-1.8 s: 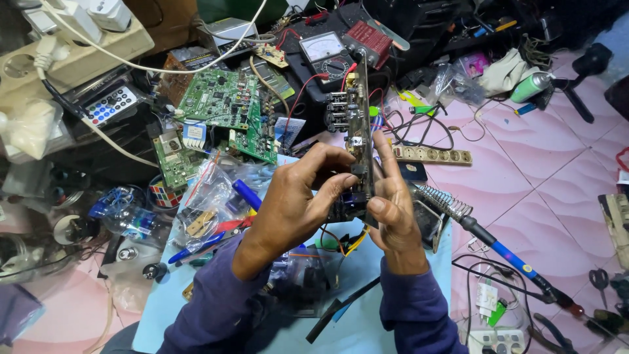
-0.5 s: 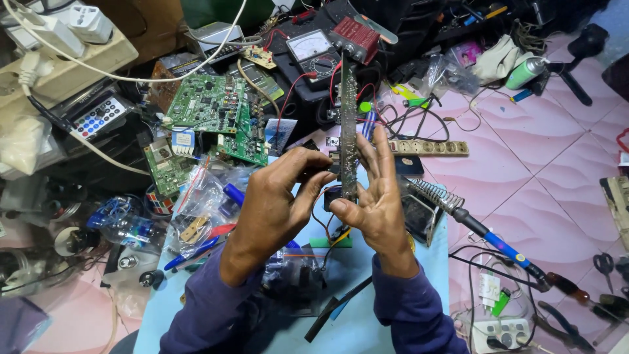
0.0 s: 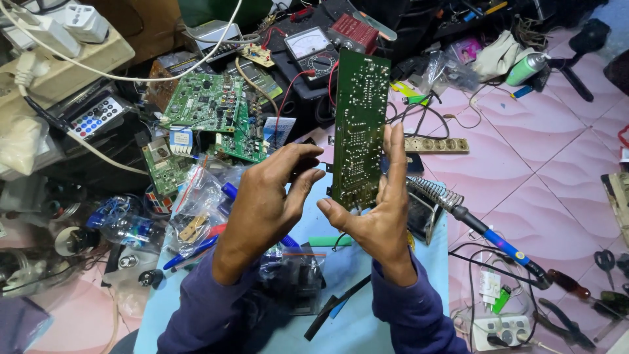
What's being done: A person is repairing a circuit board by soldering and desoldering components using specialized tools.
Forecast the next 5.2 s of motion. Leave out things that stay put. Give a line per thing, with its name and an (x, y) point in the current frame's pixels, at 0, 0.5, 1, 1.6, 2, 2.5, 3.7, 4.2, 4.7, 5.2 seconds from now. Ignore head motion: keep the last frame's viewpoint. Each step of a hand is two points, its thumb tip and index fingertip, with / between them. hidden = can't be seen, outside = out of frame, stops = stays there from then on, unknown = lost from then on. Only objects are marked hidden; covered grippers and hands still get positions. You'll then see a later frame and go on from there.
green circuit board: (360, 130) (364, 138) (367, 138) (355, 144) (332, 160) (331, 178) (349, 157) (351, 152) (358, 148) (343, 156)
left hand: (319, 171)/(322, 154) (335, 178)/(337, 165) (319, 158)/(326, 152) (333, 180)/(335, 184) (339, 210)/(339, 211) (342, 232)/(333, 229) (331, 221)/(331, 223) (328, 216)/(329, 217) (293, 185)/(294, 186) (315, 174)/(313, 173)
right hand: (322, 201)/(400, 128) (324, 206)/(409, 137) (333, 206)/(414, 132) (350, 216)/(386, 132) (369, 235)/(357, 133) (363, 271)/(343, 136) (331, 260)/(389, 139) (327, 247)/(399, 140) (322, 232)/(411, 143) (322, 232)/(391, 144)

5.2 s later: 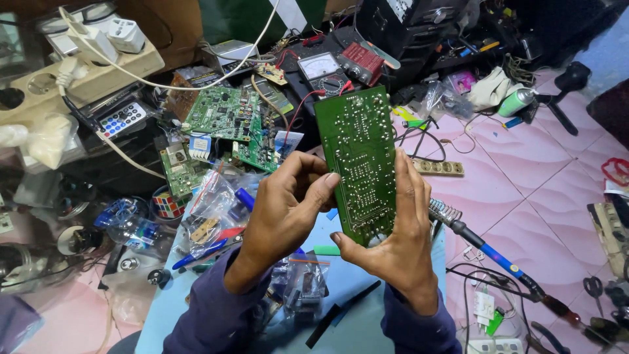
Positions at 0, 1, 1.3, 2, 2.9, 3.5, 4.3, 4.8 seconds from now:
green circuit board: (360, 163) (349, 189) (355, 191) (373, 181) (392, 188) (389, 187) (387, 185) (371, 188)
left hand: (335, 177)/(332, 177) (317, 159)/(324, 160) (306, 154)/(314, 157) (307, 184)/(315, 172) (304, 181)/(318, 172) (304, 180)/(317, 171) (306, 179)/(316, 169) (300, 179)/(312, 170)
right hand: (335, 233)/(403, 155) (379, 189)/(349, 178) (361, 200)/(346, 186) (385, 202)/(375, 212) (373, 227)/(390, 185) (373, 222)/(384, 187) (375, 219)/(379, 181) (380, 213)/(371, 221)

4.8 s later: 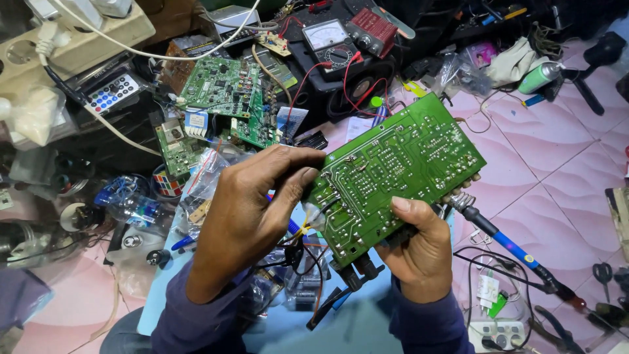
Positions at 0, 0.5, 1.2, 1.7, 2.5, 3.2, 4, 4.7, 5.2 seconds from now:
left hand: (313, 170)/(327, 160) (311, 180)/(322, 167) (307, 178)/(321, 165) (308, 164)/(319, 152) (332, 172)/(343, 166) (338, 172)/(345, 165) (335, 174)/(342, 164) (339, 170)/(342, 165) (331, 171)/(351, 163)
right hand: (398, 204)/(388, 213) (401, 201)/(379, 207) (400, 209)/(369, 190) (385, 208)/(365, 200) (376, 216)/(374, 165) (382, 215)/(372, 161) (377, 212)/(362, 161) (380, 210)/(371, 160) (401, 210)/(376, 170)

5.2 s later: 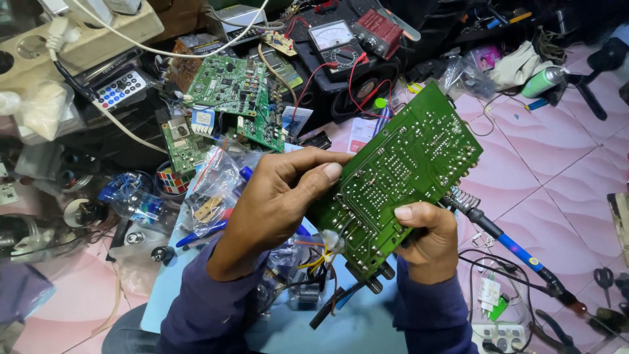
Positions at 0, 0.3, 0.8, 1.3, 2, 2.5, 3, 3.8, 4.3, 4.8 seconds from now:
green circuit board: (395, 180) (396, 182) (393, 183) (397, 183) (397, 183) (398, 180) (398, 176) (385, 163) (394, 168) (383, 170)
left hand: (336, 170)/(356, 162) (336, 169)/(355, 161) (336, 173)/(353, 162) (336, 178)/(354, 166) (326, 173)/(345, 163) (334, 181)/(354, 153) (342, 175)/(357, 147) (339, 155)/(351, 136) (343, 169)/(356, 141) (352, 182)/(356, 146)
right hand: (404, 211)/(379, 170) (403, 212)/(377, 181) (406, 214)/(380, 205) (402, 217)/(380, 197) (390, 216)/(381, 225) (394, 212)/(374, 197) (401, 209)/(374, 195) (394, 192)/(351, 154) (402, 203)/(354, 156) (401, 201)/(346, 158)

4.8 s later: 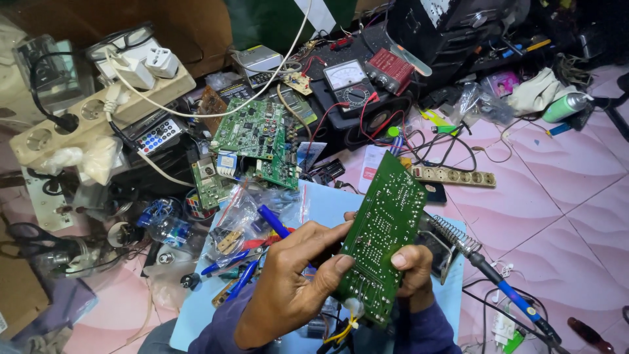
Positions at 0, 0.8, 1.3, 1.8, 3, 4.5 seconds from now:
green circuit board: (379, 236) (389, 233) (392, 226) (398, 230) (409, 186) (419, 196)
left hand: (347, 260)/(354, 223) (335, 241)/(350, 222) (334, 233)/(340, 225) (341, 239)/(345, 230) (211, 332)/(218, 326) (350, 318)/(347, 313)
right hand: (398, 258)/(351, 214) (393, 262)/(360, 210) (375, 272)/(380, 259) (390, 275)/(385, 251) (399, 237)/(406, 215) (401, 241)/(410, 223)

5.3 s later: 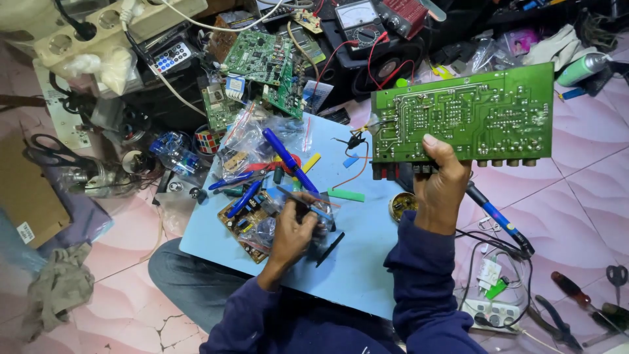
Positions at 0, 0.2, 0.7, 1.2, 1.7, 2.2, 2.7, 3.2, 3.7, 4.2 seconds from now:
green circuit board: (462, 116) (453, 114) (432, 118) (404, 138) (405, 143) (403, 143) (407, 142) (405, 142) (400, 145) (398, 148)
metal tweezers: (303, 204) (308, 199) (266, 147) (310, 77) (314, 85) (317, 88) (321, 95) (320, 92) (315, 89) (313, 90)
left hand: (319, 216)/(318, 203) (316, 200)/(317, 199) (270, 144)/(272, 140) (348, 89)/(341, 79) (350, 94)/(351, 95) (351, 96)/(351, 96) (355, 102)/(355, 98) (353, 100)/(354, 101) (349, 97)/(349, 96) (346, 100)/(346, 99)
right hand: (426, 147)/(440, 136) (420, 146)/(431, 137) (421, 146)/(417, 142) (411, 164)/(400, 156) (414, 163)/(396, 171) (411, 161)/(393, 165) (410, 163)/(394, 164) (410, 162)/(391, 168) (409, 165)/(391, 171) (410, 167)/(391, 175)

